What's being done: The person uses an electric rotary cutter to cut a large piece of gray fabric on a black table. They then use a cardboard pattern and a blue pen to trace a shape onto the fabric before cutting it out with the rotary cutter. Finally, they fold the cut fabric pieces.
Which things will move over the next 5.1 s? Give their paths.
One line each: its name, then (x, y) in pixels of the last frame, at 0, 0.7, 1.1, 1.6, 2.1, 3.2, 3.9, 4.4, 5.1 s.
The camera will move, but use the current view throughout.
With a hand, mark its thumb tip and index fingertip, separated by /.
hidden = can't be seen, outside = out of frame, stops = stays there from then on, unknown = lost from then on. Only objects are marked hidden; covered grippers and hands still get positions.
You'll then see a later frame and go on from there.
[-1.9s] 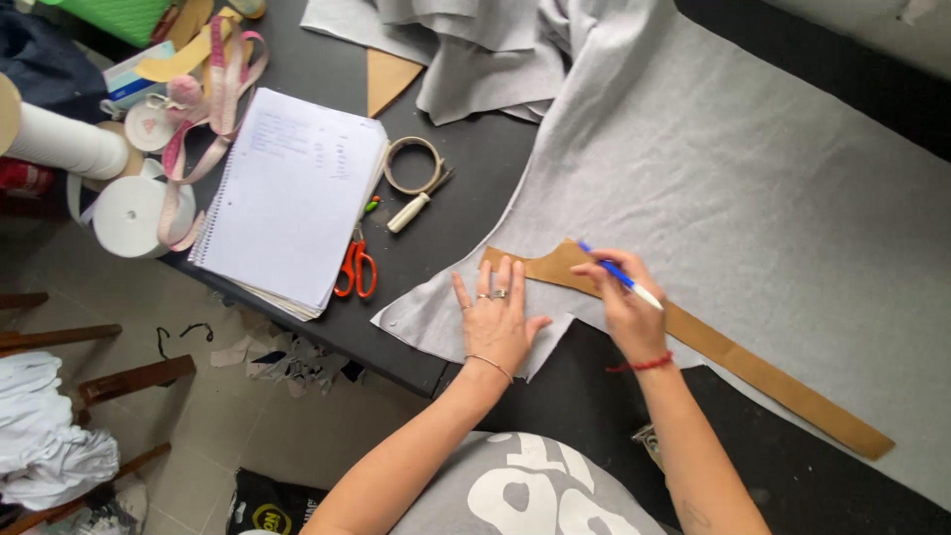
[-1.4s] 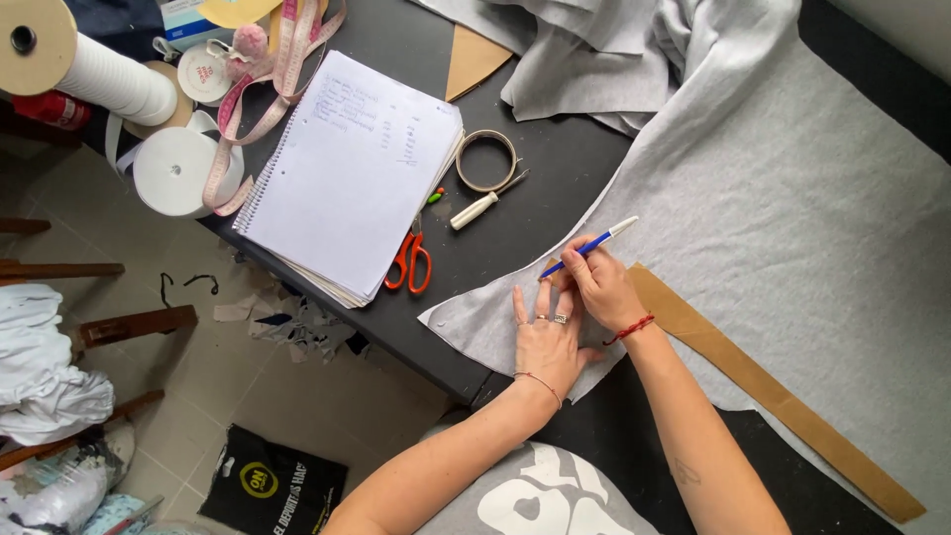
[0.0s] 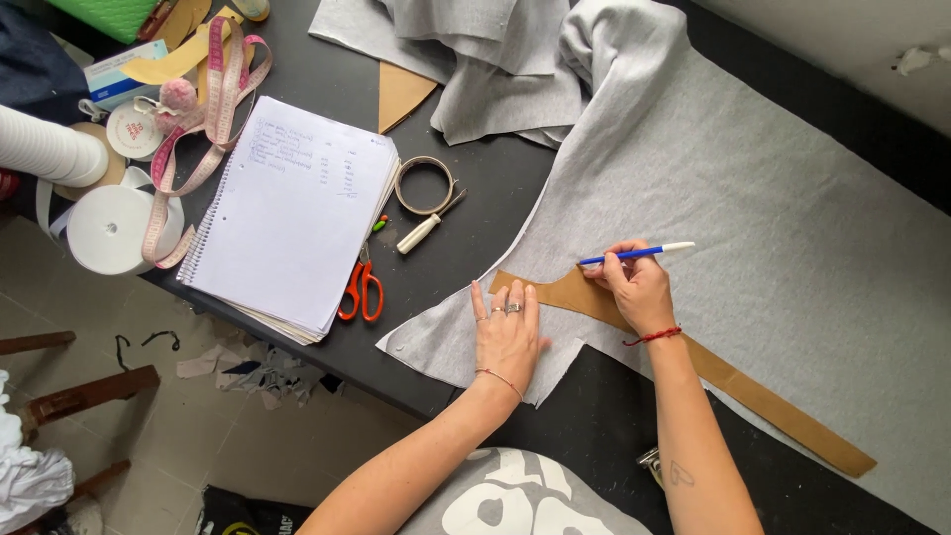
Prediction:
long brown cardboard pattern strip: (691, 352) (708, 358) (698, 357) (696, 350) (692, 355) (744, 376) (710, 366) (713, 369) (745, 389)
blue and white pen: (636, 253) (683, 319) (795, 405) (900, 482) (942, 531) (700, 372) (562, 291) (612, 271) (623, 298)
left hand: (547, 342)/(530, 289) (608, 343)/(626, 315) (650, 365)/(661, 335) (736, 407)/(757, 396) (843, 468)/(844, 467) (571, 306)/(579, 310) (497, 290)/(519, 285) (513, 290)/(528, 286) (513, 284)/(527, 286)
right hand: (606, 255)/(604, 255) (666, 313)/(663, 305) (781, 393)/(780, 385) (888, 464)/(883, 459) outside/(950, 504) (690, 372)/(686, 359) (543, 302)/(535, 292) (591, 278)/(585, 273) (604, 313)/(597, 301)

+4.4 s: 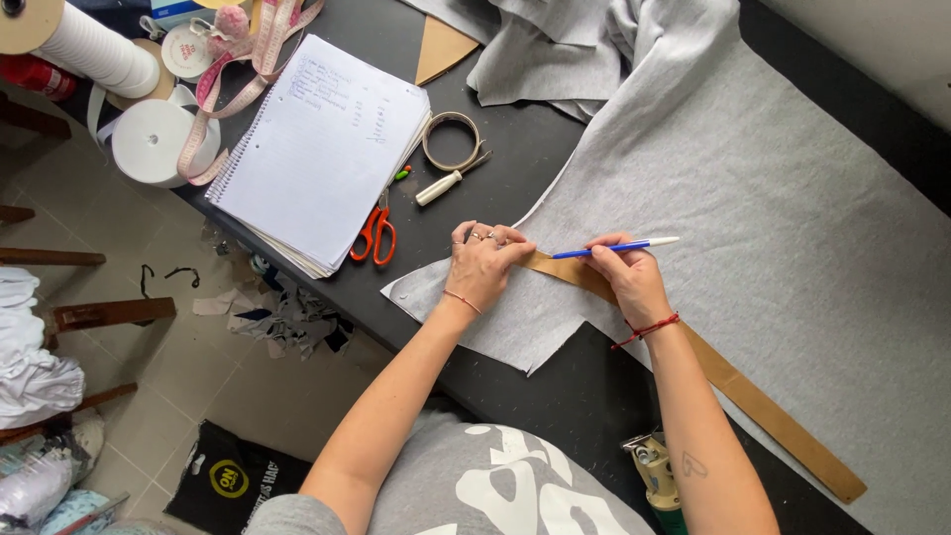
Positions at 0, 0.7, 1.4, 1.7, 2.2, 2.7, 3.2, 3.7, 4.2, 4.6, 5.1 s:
long brown cardboard pattern strip: (701, 357) (731, 380) (672, 330) (706, 362) (670, 329) (666, 330) (767, 360) outside outside outside hidden
blue and white pen: (615, 247) (622, 274) (799, 411) (795, 418) (864, 501) outside outside stops
left hand: (514, 254)/(530, 251) (515, 247)/(528, 250) (517, 249)/(534, 256) (679, 343)/(690, 349) (713, 379)/(721, 382) (705, 373)/(716, 374) (781, 367)/(778, 362) outside outside outside outside
right hand: (593, 248)/(587, 244) (600, 283)/(595, 272) (778, 409)/(774, 399) (780, 418)/(778, 408) (856, 495)/(853, 485) outside outside outside outside outside outside

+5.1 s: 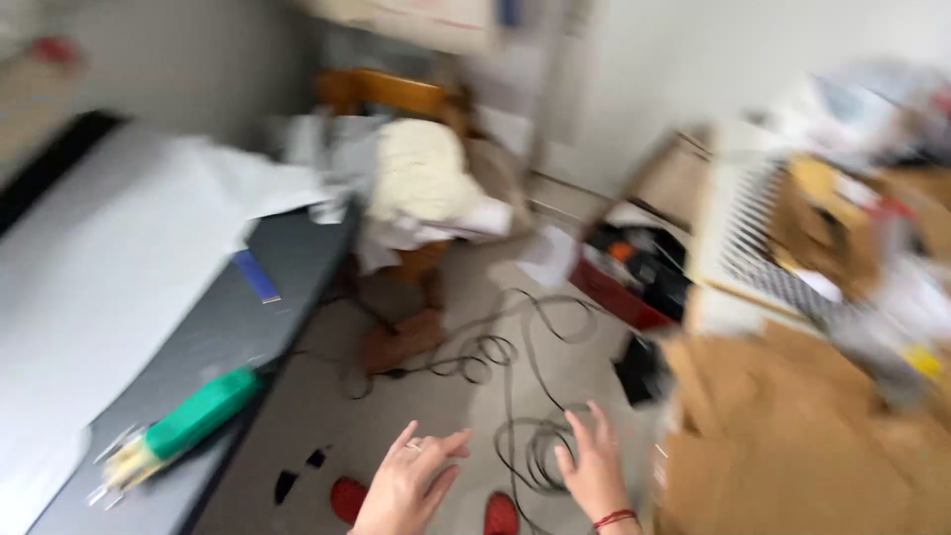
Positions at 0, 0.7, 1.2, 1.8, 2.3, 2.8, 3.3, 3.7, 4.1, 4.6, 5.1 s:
green electric rotary cutter: (178, 428) (173, 444) (236, 314) (211, 299) (211, 291) (193, 271) (196, 235) (168, 255) (130, 286) (85, 342) (39, 396)
left hand: (450, 463)/(467, 434) outside (112, 382)/(81, 363) (144, 348)/(114, 327) (143, 349)/(111, 327) (129, 351)/(106, 334) (103, 353)/(95, 339) (70, 382)/(62, 371) outside (16, 467)/(7, 459) outside
right hand: (560, 451)/(569, 417) (159, 459)/(130, 429) (184, 330)/(215, 314) (134, 318)/(192, 289) (136, 312)/(191, 282) (123, 297)/(171, 265) (177, 244)/(172, 243) (151, 265)/(144, 263) (109, 298)/(106, 297) (60, 369)/(62, 355) (15, 425)/(14, 409)

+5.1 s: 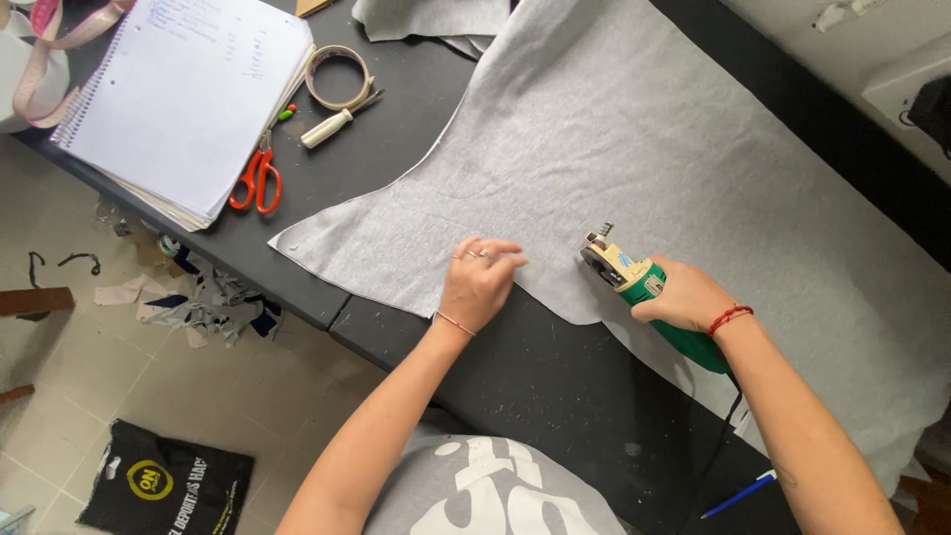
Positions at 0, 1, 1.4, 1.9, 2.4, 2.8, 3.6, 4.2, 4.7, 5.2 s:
green electric rotary cutter: (649, 290) (517, 173) (501, 181) (818, 485) (812, 498) (828, 485) (820, 471) (800, 455) (815, 477) (808, 467)
left hand: (510, 269)/(523, 267) (441, 241)/(447, 227) (442, 242)/(447, 228) (608, 369)/(622, 364) (684, 421)/(703, 405) (686, 419)/(707, 402) (707, 430)/(727, 402) (687, 415)/(704, 409) (683, 415)/(704, 410) (704, 436)/(725, 420)
right hand: (636, 326)/(645, 289) (497, 211)/(516, 177) (482, 215)/(500, 168) (804, 507)/(799, 467) (810, 528)/(800, 487) (827, 515)/(816, 476) (820, 501)/(805, 461) (798, 484)/(785, 446) (814, 507)/(797, 464) (808, 498)/(790, 450)

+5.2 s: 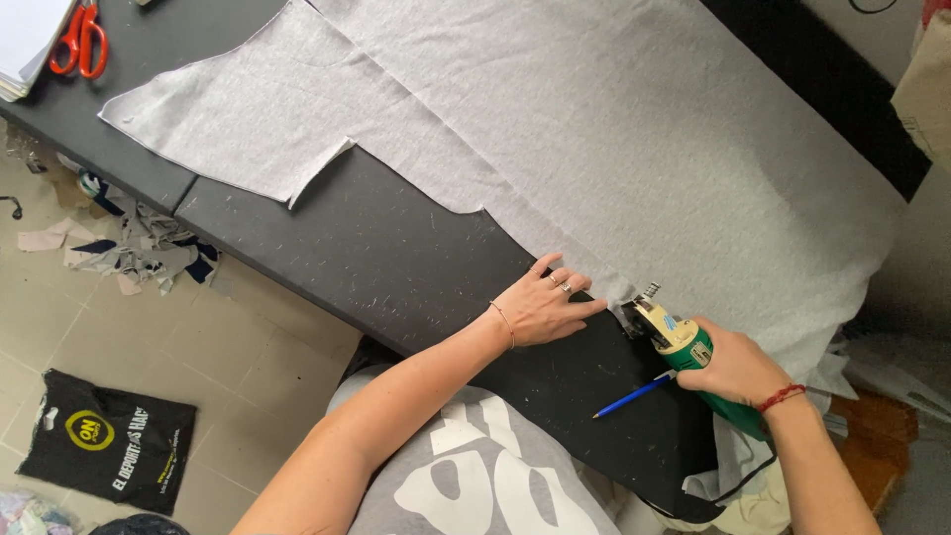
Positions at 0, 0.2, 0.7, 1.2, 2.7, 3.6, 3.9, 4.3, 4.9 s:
green electric rotary cutter: (688, 351) (686, 348) (677, 340) (665, 329) (591, 257) (517, 200) (494, 182) (444, 143) (368, 101)
left hand: (584, 323)/(601, 302) (584, 325)/(603, 304) (576, 311)/(593, 299) (562, 297)/(573, 286) (520, 275)/(529, 265) (508, 278)/(521, 260) (495, 283)/(521, 261) (497, 298)/(516, 280) (439, 268)/(457, 266)
right hand: (683, 380)/(675, 338) (679, 377)/(671, 334) (671, 368)/(663, 328) (656, 359)/(659, 325) (565, 296)/(592, 257) (495, 241)/(520, 206) (474, 223)/(505, 189) (426, 183)/(456, 149) (362, 136)/(381, 110)

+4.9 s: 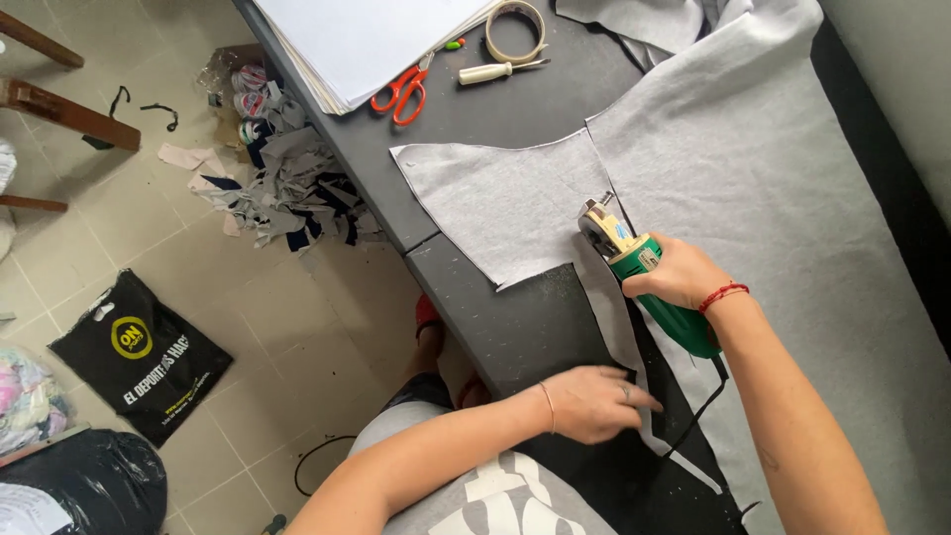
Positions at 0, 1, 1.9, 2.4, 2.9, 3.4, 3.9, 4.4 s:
green electric rotary cutter: (639, 267) (558, 175) (463, 216) (464, 196) (486, 174) (581, 283) (634, 411) (590, 403)
gray fabric scrap with thin tail: (513, 215) (516, 230) (450, 205) (437, 203) (417, 158) (213, 76) hidden hidden
gray fabric strip with flared end: hidden hidden (589, 188) (589, 188) (589, 188) (589, 188) (626, 248) (511, 287)
left hand: (621, 416)/(638, 422) (499, 202)/(495, 189) (485, 159)/(474, 153) (480, 163)/(470, 157) (396, 118)/(390, 122) (150, 19)/outside (581, 301)/(615, 255) (480, 262)/(493, 270)
right hand: (627, 296)/(641, 275) (538, 210)/(561, 180) (446, 184)/(471, 212) (449, 165)/(470, 201) (464, 149)/(494, 172) (556, 261)/(586, 271) (610, 388)/(628, 399) (567, 408)/(589, 395)

